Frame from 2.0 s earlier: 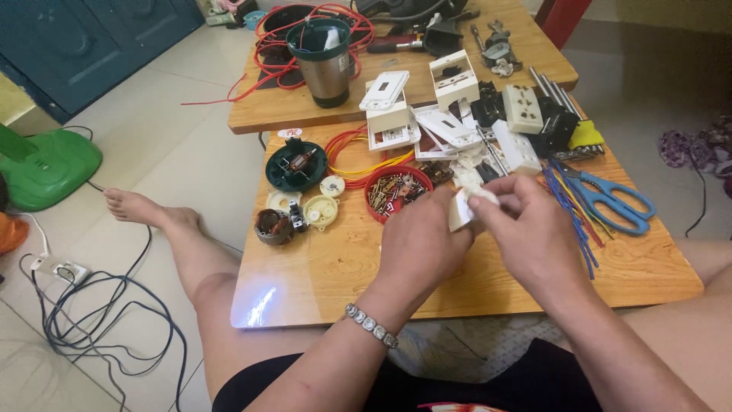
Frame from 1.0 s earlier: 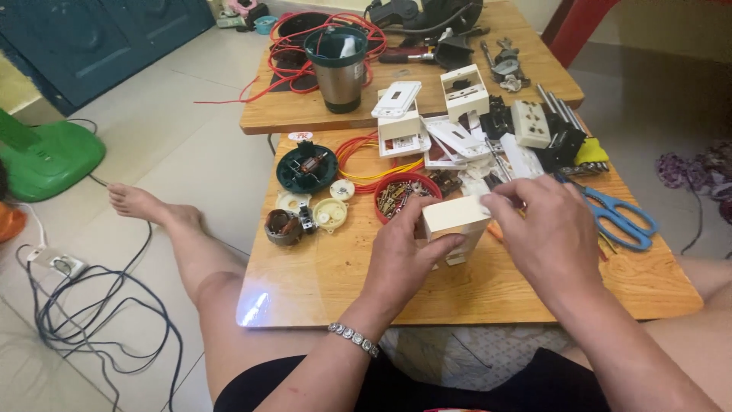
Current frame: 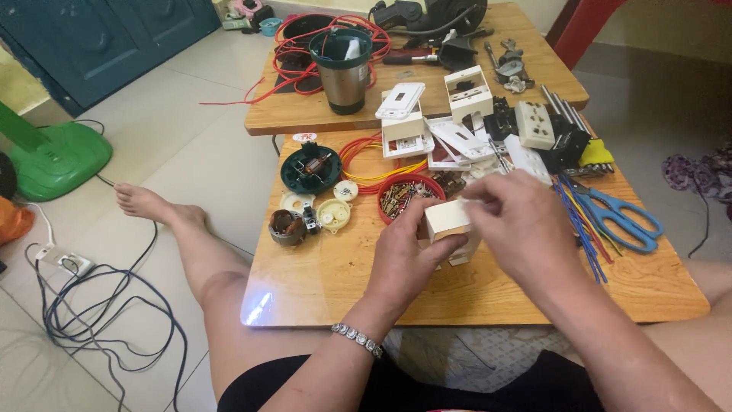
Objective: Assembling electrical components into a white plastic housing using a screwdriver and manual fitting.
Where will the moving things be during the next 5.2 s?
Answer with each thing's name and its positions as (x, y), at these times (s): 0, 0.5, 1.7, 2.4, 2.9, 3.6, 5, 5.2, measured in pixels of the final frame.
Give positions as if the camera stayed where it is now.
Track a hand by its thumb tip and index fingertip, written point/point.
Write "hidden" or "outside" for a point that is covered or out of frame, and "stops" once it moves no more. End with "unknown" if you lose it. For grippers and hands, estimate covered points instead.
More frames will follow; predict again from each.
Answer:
white plastic housing box: (453, 229) (453, 227) (453, 229) (462, 222) (441, 233) (437, 237) (444, 233) (456, 222)
small white cleaning wipe: (471, 204) (480, 206) (459, 198) (471, 200) (454, 218) (446, 208) hidden (407, 245)
left hand: (465, 244)/(443, 210) (467, 243)/(442, 208) (462, 246)/(442, 214) (469, 243)/(462, 197) (439, 263)/(424, 239) (435, 263)/(421, 243) (436, 263)/(420, 242) (429, 258)/(422, 245)
right hand: (470, 215)/(464, 203) (474, 217)/(472, 200) (467, 199)/(466, 197) (481, 201)/(477, 192) (459, 224)/(455, 216) (451, 210)/(455, 204) (462, 224)/(464, 221) (412, 250)/(417, 244)

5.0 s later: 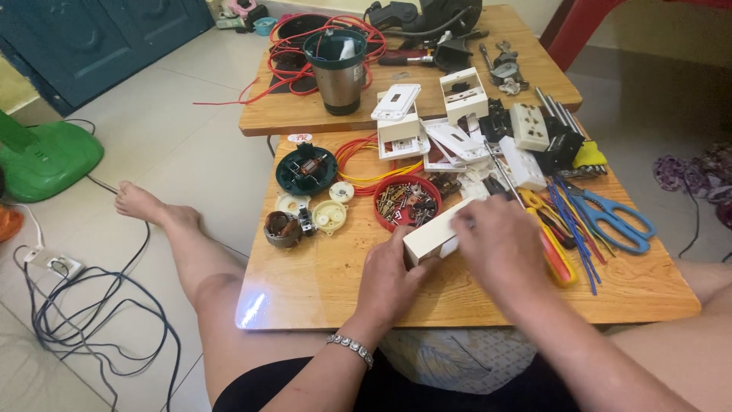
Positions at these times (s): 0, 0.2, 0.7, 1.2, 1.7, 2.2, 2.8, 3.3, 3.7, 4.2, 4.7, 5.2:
white plastic housing box: (441, 233) (453, 222) (447, 229) (465, 215) (453, 219) (464, 228) (463, 228) (462, 228) (453, 237) (466, 225) (464, 224) (459, 229)
small white cleaning wipe: hidden (405, 245) (489, 201) (491, 188) (464, 200) (499, 196) (482, 201) (483, 201) (438, 214) (492, 205) (483, 193) (461, 192)
left hand: (434, 263)/(418, 242) (426, 258)/(420, 245) (436, 263)/(421, 240) (473, 238)/(457, 202) (472, 227)/(454, 193) (479, 239)/(457, 203) (480, 234)/(458, 200) (475, 238)/(458, 202) (466, 233)/(457, 204) (477, 232)/(457, 200) (480, 233)/(456, 200) (476, 239)/(453, 214)
right hand: (460, 224)/(461, 221) (409, 250)/(414, 245) (475, 200)/(482, 198) (485, 192)/(489, 181) (456, 206)/(465, 199) (490, 197)/(498, 191) (489, 202)/(487, 199) (488, 206)/(490, 195) (446, 223)/(442, 217) (500, 211)/(494, 207) (491, 197)/(488, 192) (468, 198)/(467, 192)

